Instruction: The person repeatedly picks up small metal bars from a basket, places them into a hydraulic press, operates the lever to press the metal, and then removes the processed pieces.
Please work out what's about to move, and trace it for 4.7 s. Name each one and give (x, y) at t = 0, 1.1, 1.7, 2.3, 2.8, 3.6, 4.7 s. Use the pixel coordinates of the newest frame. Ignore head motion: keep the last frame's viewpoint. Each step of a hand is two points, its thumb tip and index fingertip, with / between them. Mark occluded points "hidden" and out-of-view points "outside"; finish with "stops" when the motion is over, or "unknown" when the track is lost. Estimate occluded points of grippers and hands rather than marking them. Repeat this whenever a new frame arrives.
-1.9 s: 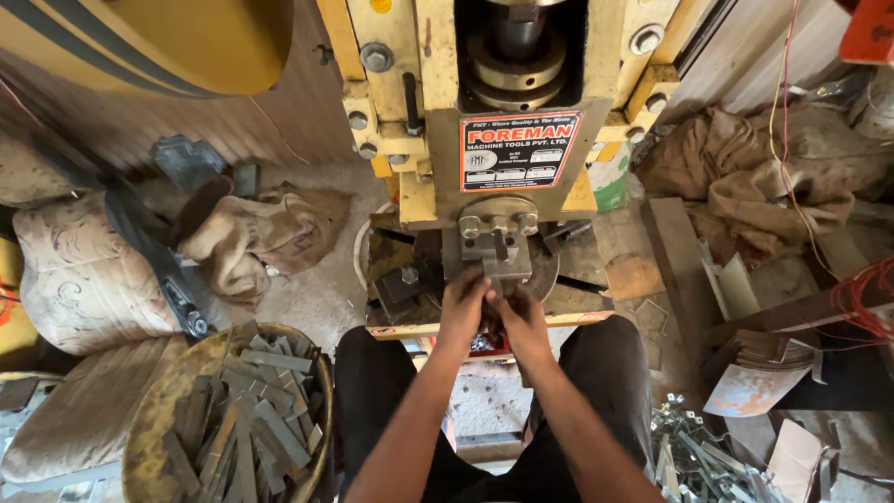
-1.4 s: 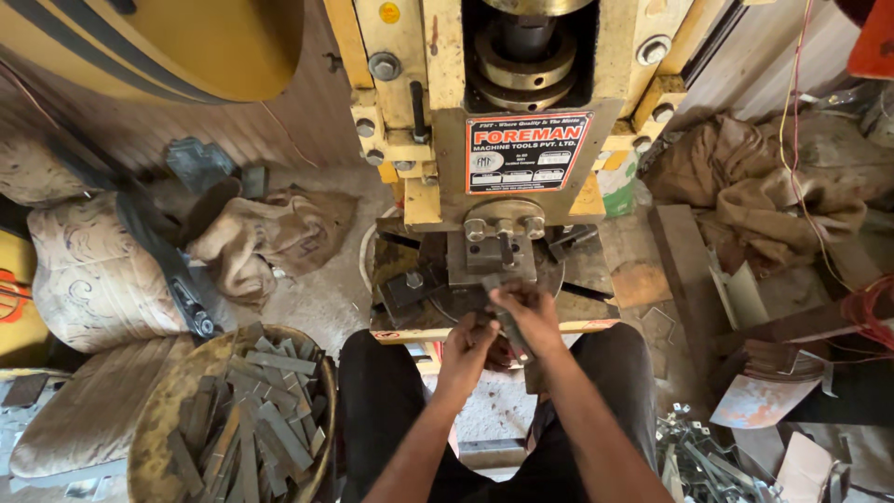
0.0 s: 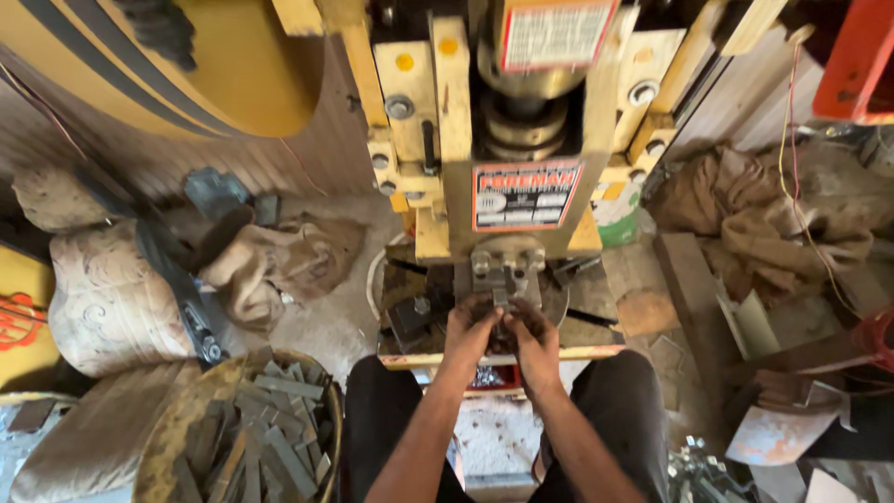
short flat metal bar: hidden hidden hidden (422, 363) (505, 329) (508, 321) (500, 321)
left hand: (499, 310)/(500, 303) outside (190, 499)/outside (433, 389)/(426, 378) (510, 385)/(488, 338) (513, 351)/(516, 344) (495, 317)/(496, 304)
right hand: (511, 318)/(510, 300) (427, 443)/(421, 438) (446, 439)/(439, 435) (469, 410)/(462, 403) (504, 366)/(505, 348) (523, 340)/(520, 325) (511, 333)/(508, 311)

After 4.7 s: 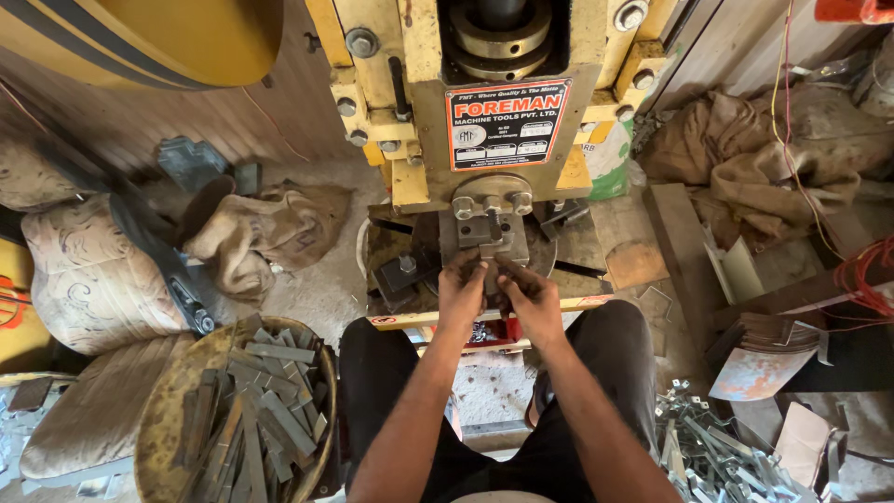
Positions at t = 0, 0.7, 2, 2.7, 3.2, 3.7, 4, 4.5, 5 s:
left hand: (485, 265)/(485, 253) (484, 266)/(485, 256) (482, 262)/(486, 257) (486, 257)/(488, 254) (475, 287)/(475, 279) outside outside (211, 464)/(205, 481) (273, 460)/(259, 455)
right hand: (501, 280)/(497, 259) (498, 285)/(498, 264) (493, 282)/(495, 257) (498, 278)/(498, 257) (492, 307)/(492, 287) (411, 398)/(403, 394) (406, 419)/(398, 414) (449, 398)/(442, 393) (477, 407)/(468, 403)

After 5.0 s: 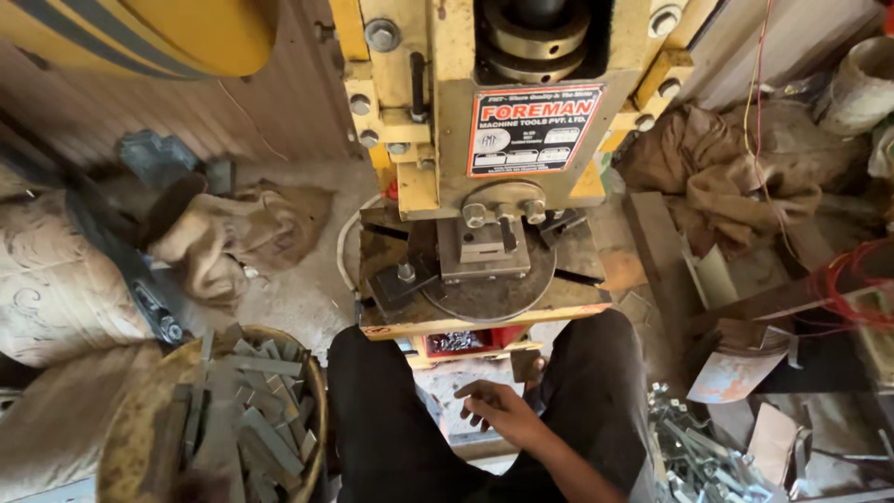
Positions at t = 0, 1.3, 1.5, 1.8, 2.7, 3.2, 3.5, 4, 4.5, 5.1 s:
long flat metal bar: hidden (498, 311) (497, 311) (497, 311) (508, 352) (502, 306) (499, 311) (498, 310) (500, 310) (320, 436)
left hand: (252, 454)/(237, 449) (487, 263)/(486, 265) (485, 264)/(485, 265) (486, 264)/(486, 261) (514, 322)/(511, 314) (492, 272)/(487, 277) (488, 261)/(485, 258) (490, 259)/(486, 261) (490, 256)/(487, 257) (362, 406)/(341, 400)
right hand: (467, 401)/(457, 396) (498, 356)/(500, 316) (498, 356)/(499, 315) (500, 354)/(500, 316) (554, 325)/(529, 328) (505, 348)/(500, 316) (499, 351)/(495, 316) (500, 349)/(494, 316) (504, 346)/(493, 317) (472, 400)/(463, 395)

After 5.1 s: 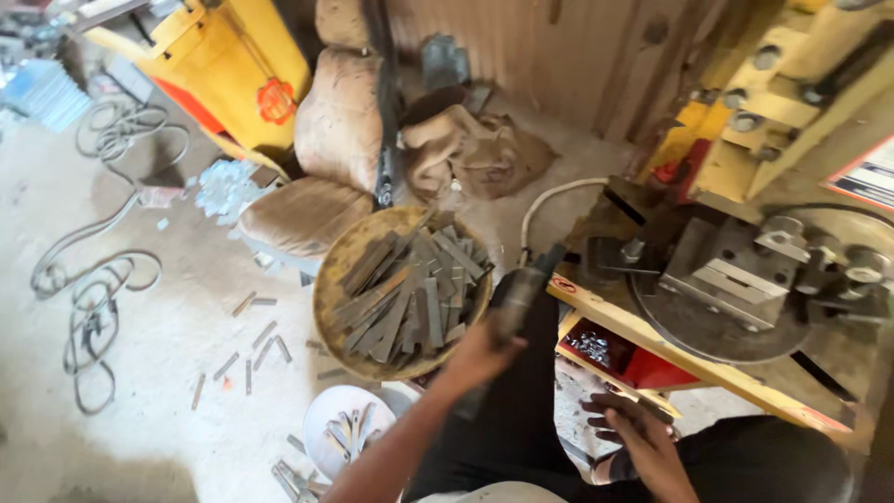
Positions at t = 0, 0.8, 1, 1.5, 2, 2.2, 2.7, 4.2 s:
long flat metal bar: (500, 340) (279, 397) stops
medium flat metal bar: hidden hidden hidden (488, 321) (675, 337) (695, 328) (716, 318) (721, 314)
left hand: (515, 345)/(500, 329) (431, 281)/(408, 267) (433, 287)/(409, 279) (471, 283)/(474, 279) (658, 314)/(658, 311) (683, 335)/(693, 329) (718, 311)/(720, 310) (709, 307)/(719, 318)
right hand: (611, 413)/(602, 403) (600, 405)/(599, 401) (610, 410)/(600, 402) (597, 396)/(590, 388) (669, 374)/(661, 365) (692, 366)/(690, 361) (719, 332)/(740, 315) (717, 339)/(714, 339)

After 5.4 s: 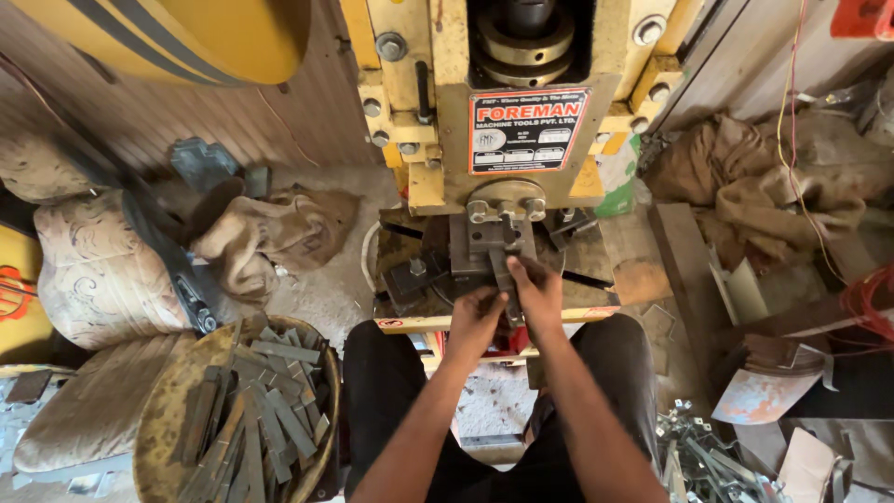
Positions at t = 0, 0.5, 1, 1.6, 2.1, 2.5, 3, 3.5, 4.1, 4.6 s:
medium flat metal bar: (506, 285) (499, 283) (498, 281) (492, 302) hidden hidden hidden hidden hidden hidden
long flat metal bar: hidden hidden hidden hidden hidden hidden (242, 409) (485, 308) (505, 320) (505, 319)
left hand: (506, 296)/(509, 300) (497, 269)/(502, 265) (496, 268)/(500, 264) (486, 289)/(485, 283) (229, 481)/(240, 462) (274, 496)/(233, 476) (270, 433)/(257, 413) (489, 330)/(490, 320) (501, 278)/(499, 274) (501, 271)/(500, 266)
right hand: (511, 265)/(508, 262) (505, 283)/(504, 263) (506, 282)/(503, 263) (494, 301)/(492, 283) (428, 377)/(425, 364) (416, 389)/(410, 382) (442, 383)/(435, 374) (506, 371)/(501, 343) (510, 358)/(516, 317) (511, 352)/(515, 311)

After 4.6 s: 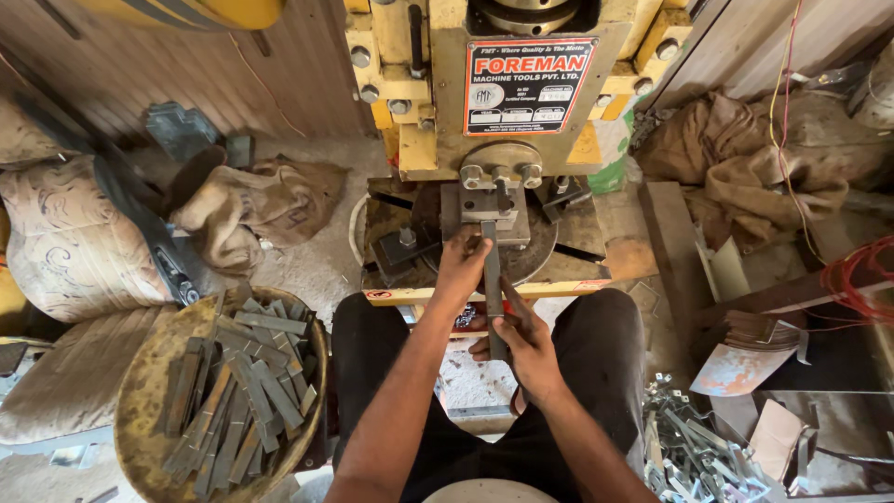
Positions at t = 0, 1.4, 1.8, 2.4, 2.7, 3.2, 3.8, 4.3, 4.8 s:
long flat metal bar: (493, 288) (504, 300) (507, 299) (492, 289) (492, 288) (498, 294) (274, 470) hidden hidden
left hand: (490, 241)/(489, 236) (500, 283)/(495, 280) (503, 271)/(502, 268) (487, 242)/(485, 236) (488, 241)/(487, 235) (493, 243)/(490, 239) (278, 458)/(276, 441) (217, 408)/(196, 405) (154, 441)/(146, 449)
right hand: (498, 318)/(503, 280) (512, 317)/(507, 297) (517, 317)/(508, 298) (502, 321)/(500, 287) (503, 319)/(501, 288) (506, 322)/(501, 293) (450, 374)/(440, 367) (438, 381)/(428, 374) (468, 361)/(458, 356)

